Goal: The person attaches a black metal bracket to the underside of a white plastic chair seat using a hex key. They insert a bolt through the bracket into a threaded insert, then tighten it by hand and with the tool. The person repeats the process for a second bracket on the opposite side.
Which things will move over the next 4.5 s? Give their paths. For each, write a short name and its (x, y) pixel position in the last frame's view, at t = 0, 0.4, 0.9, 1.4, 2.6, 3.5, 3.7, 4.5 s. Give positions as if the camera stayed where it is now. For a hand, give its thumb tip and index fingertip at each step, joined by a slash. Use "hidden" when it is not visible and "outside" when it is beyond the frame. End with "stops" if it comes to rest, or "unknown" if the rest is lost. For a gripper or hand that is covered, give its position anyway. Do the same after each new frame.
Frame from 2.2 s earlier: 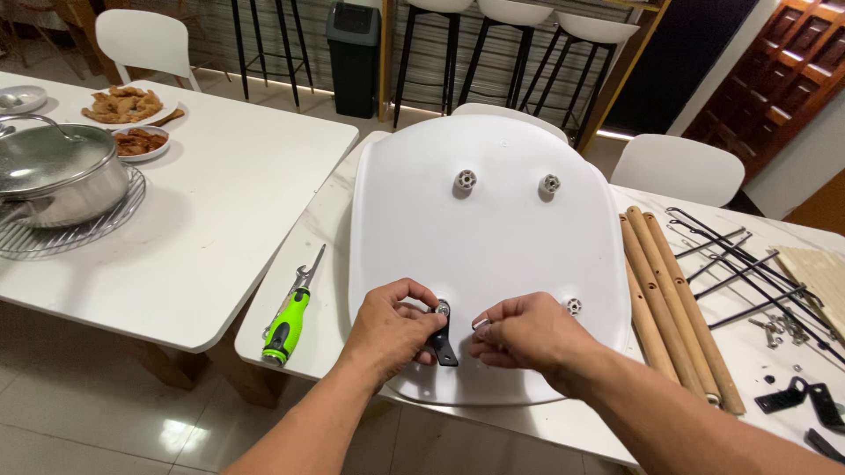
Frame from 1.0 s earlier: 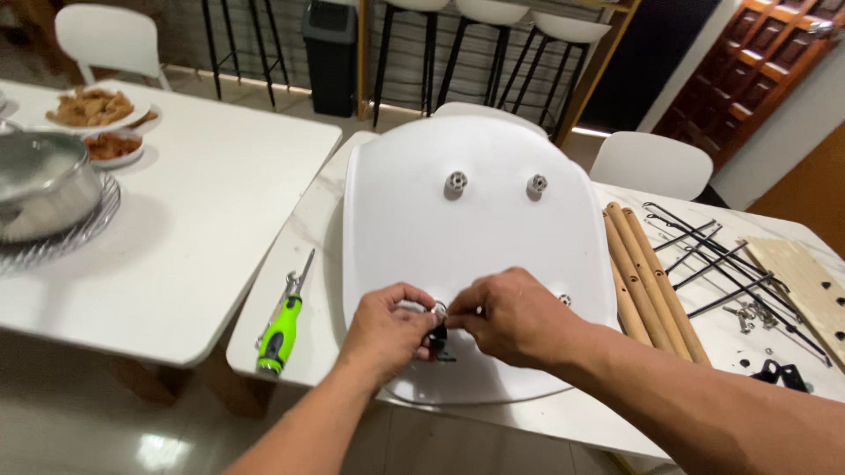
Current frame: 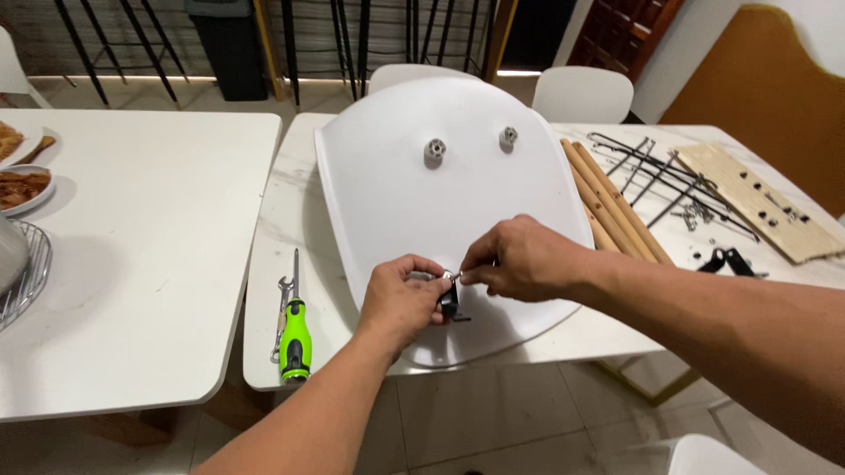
right hand: (472, 281)/(469, 278) (464, 280)/(461, 278) (468, 285)/(467, 282) (465, 289)/(478, 296) (466, 291)/(471, 293) (463, 295)/(472, 295) (467, 294)/(475, 293) (455, 295)/(469, 297)

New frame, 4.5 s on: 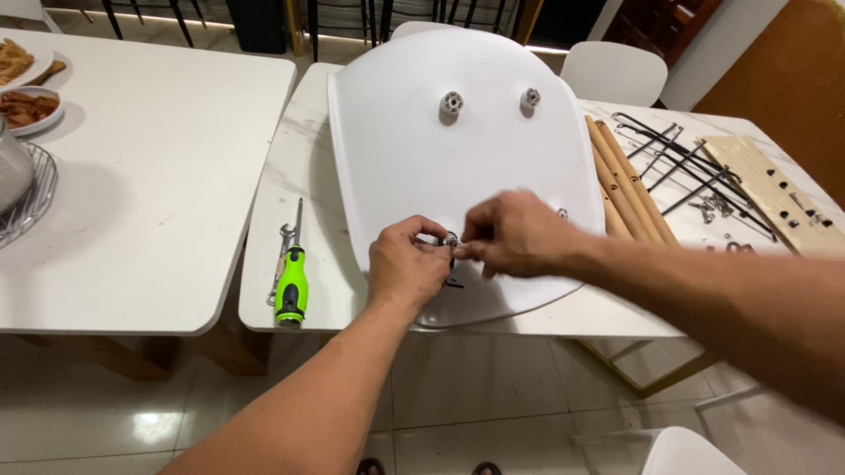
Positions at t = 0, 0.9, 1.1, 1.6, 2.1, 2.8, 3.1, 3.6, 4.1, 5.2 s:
silver hex key: (462, 244) (477, 240) (477, 236) (477, 233) (464, 239) (472, 241) (472, 236) (468, 239) (475, 240) (461, 239)
right hand: (458, 255)/(472, 258) (491, 229)/(493, 230) (492, 228)/(494, 229) (492, 231)/(485, 229) (476, 234)/(470, 234) (480, 255)/(483, 256) (488, 242)/(484, 238) (484, 236)/(486, 237) (487, 238)/(499, 219) (465, 238)/(470, 244)

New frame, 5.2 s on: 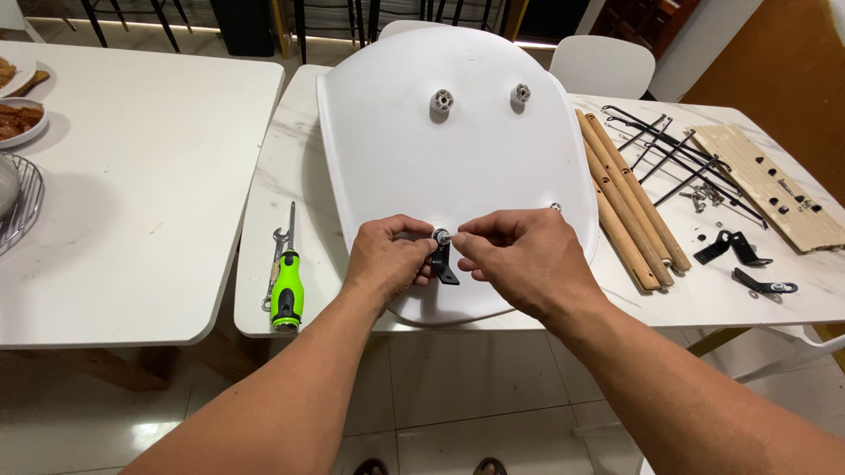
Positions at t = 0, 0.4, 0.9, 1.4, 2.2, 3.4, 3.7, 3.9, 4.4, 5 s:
right hand: (458, 236)/(463, 242) (462, 248)/(466, 245) (469, 228)/(473, 229) (473, 229)/(477, 213) (454, 236)/(464, 211) (462, 249)/(468, 246) (471, 240)/(478, 208) (483, 244)/(484, 237) (484, 230)/(489, 234) (466, 219)/(477, 209)

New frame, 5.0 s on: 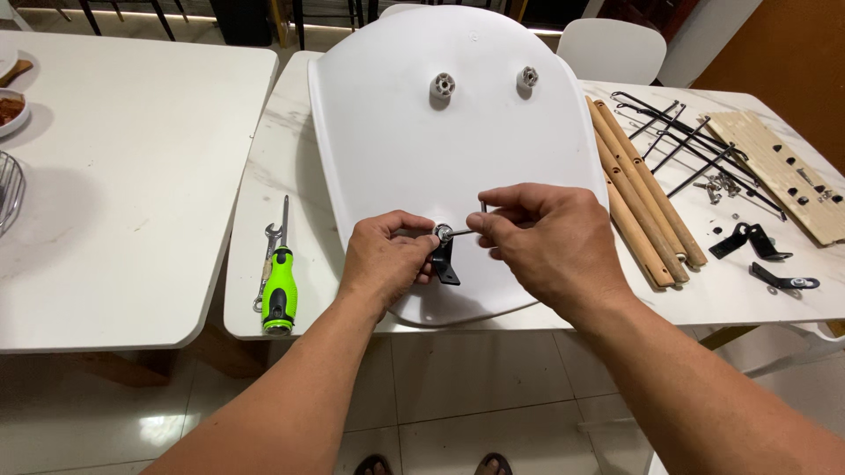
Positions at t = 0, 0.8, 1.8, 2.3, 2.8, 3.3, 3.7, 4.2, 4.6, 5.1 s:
silver hex key: (469, 230) (459, 232) (469, 237) (462, 226) (496, 265) (486, 280) (473, 244) (461, 236) (458, 228) (461, 184)
right hand: (470, 216)/(482, 206) (465, 230)/(466, 230) (479, 238)/(488, 226) (468, 213)/(476, 222) (499, 221)/(491, 237) (484, 253)/(473, 249) (473, 257)/(478, 255) (461, 243)/(462, 245) (472, 235)/(460, 224) (472, 194)/(466, 178)

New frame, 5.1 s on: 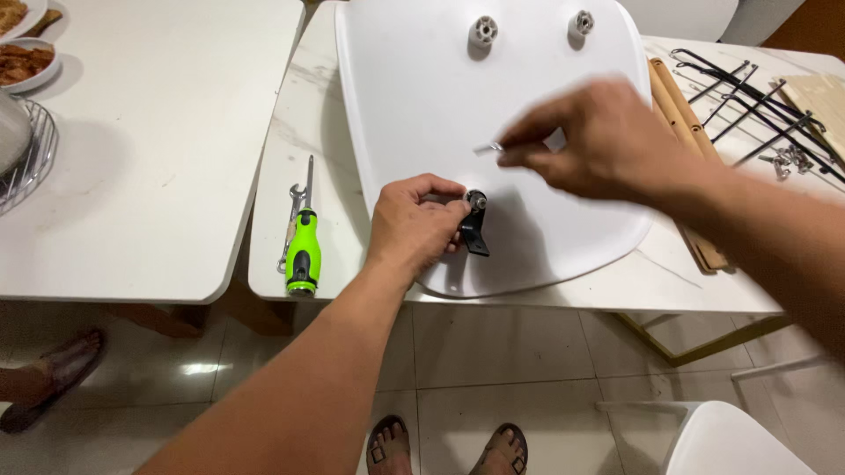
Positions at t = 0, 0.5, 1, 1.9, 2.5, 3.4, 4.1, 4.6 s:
black metal angle bracket: (473, 231) (471, 231) (478, 235) (488, 231) (487, 229) (486, 231) (489, 227) (488, 223)
silver hex key: (496, 148) (510, 204) (504, 214) (511, 215) (505, 195) (495, 196) (492, 194) (490, 178)
left hand: (467, 202)/(469, 197) (465, 205)/(465, 202) (468, 204)/(464, 198) (477, 207)/(478, 182) stops
right hand: (508, 159)/(502, 141) (488, 195)/(496, 198) (478, 193)/(491, 204) (480, 192)/(501, 207) (507, 203)/(508, 202) (491, 198)/(496, 210) (493, 201)/(492, 192) (515, 153)/(487, 176)

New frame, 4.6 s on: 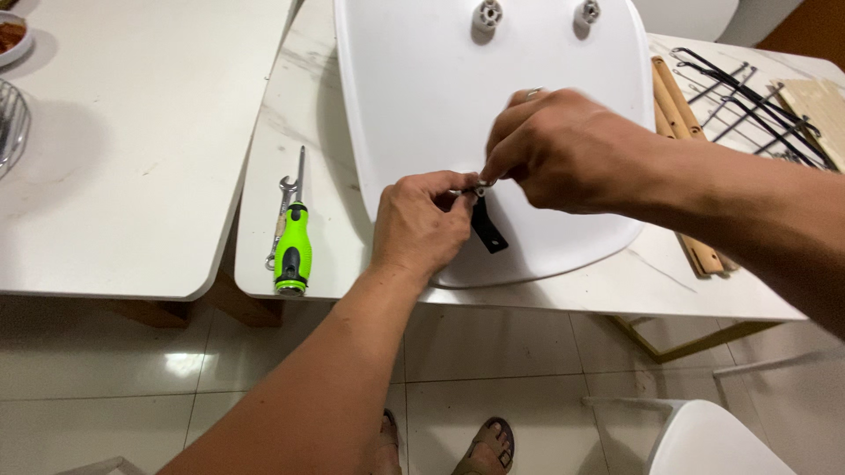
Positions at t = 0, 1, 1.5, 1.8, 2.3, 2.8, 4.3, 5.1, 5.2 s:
silver hex key: (490, 181) (495, 199) (491, 197) (496, 206) (491, 198) (492, 197) (489, 199) (484, 178) (498, 170)
right hand: (516, 156)/(487, 179) (491, 209)/(499, 215) (486, 207)/(495, 214) (483, 206)/(491, 215) (483, 209)/(495, 213) (487, 207)/(497, 210) (480, 217)/(492, 215) (509, 150)/(485, 175) (517, 158)/(496, 165)

